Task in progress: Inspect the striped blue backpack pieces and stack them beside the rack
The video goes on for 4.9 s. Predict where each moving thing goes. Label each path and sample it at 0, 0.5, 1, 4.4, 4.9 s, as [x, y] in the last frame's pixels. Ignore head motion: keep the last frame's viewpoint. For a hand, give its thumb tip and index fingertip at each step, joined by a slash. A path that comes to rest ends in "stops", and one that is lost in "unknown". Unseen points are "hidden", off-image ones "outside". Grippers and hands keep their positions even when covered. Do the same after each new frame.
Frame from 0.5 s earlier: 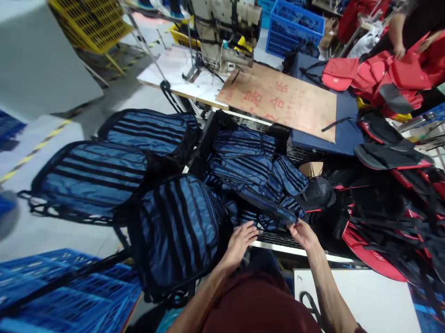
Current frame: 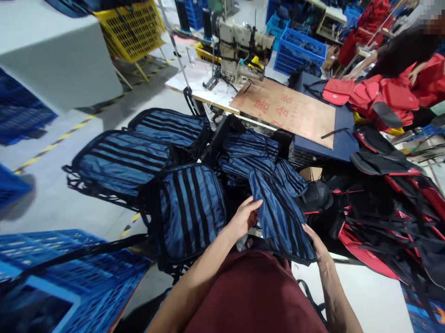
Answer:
striped blue backpack panel: [282, 220] [272, 210] [271, 214] [304, 236] [294, 215]
left hand: [263, 199]/[264, 198] [275, 214]/[276, 213] [272, 198]/[270, 197] unknown

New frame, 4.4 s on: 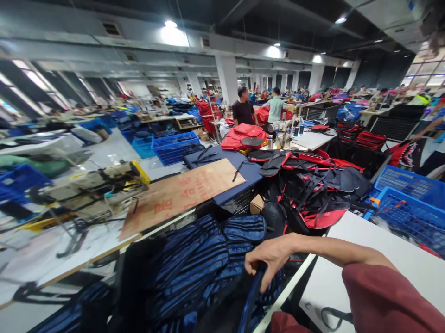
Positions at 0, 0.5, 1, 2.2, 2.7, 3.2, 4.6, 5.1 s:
striped blue backpack panel: [240, 301] [212, 299] [201, 326] [218, 296] outside outside outside outside
striped blue backpack panel: hidden hidden hidden hidden hidden hidden [202, 294] [217, 276]
right hand: [263, 300]/[257, 280] [250, 281]/[252, 271] [243, 267]/[252, 261] unknown

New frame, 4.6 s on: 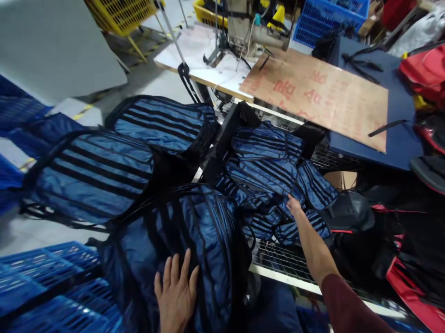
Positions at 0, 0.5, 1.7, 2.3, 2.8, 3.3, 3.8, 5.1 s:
striped blue backpack panel: [177, 252] [179, 267] stops
striped blue backpack panel: [268, 205] [290, 212] [324, 306] [384, 296] [398, 314] outside outside outside
left hand: [194, 270]/[188, 250] [222, 270]/[216, 252] [326, 287]/[307, 269] outside unknown

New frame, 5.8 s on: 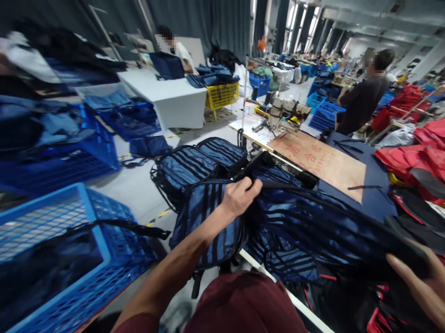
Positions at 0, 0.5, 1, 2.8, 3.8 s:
striped blue backpack panel: [327, 231] [310, 249] [296, 210] [205, 228] [205, 228]
striped blue backpack panel: hidden hidden hidden [265, 194] [281, 224]
left hand: [252, 184]/[262, 185] [265, 207]/[268, 202] [192, 221]/[206, 209] [225, 249]/[230, 235] [295, 232]/[288, 234]

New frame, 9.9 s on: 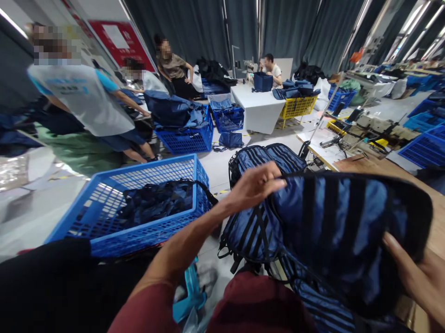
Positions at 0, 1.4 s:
striped blue backpack panel: [348, 236] [262, 205]
left hand: [287, 182]/[279, 185] [266, 216]/[271, 205]
right hand: [381, 240]/[376, 241] [315, 223]/[313, 225]

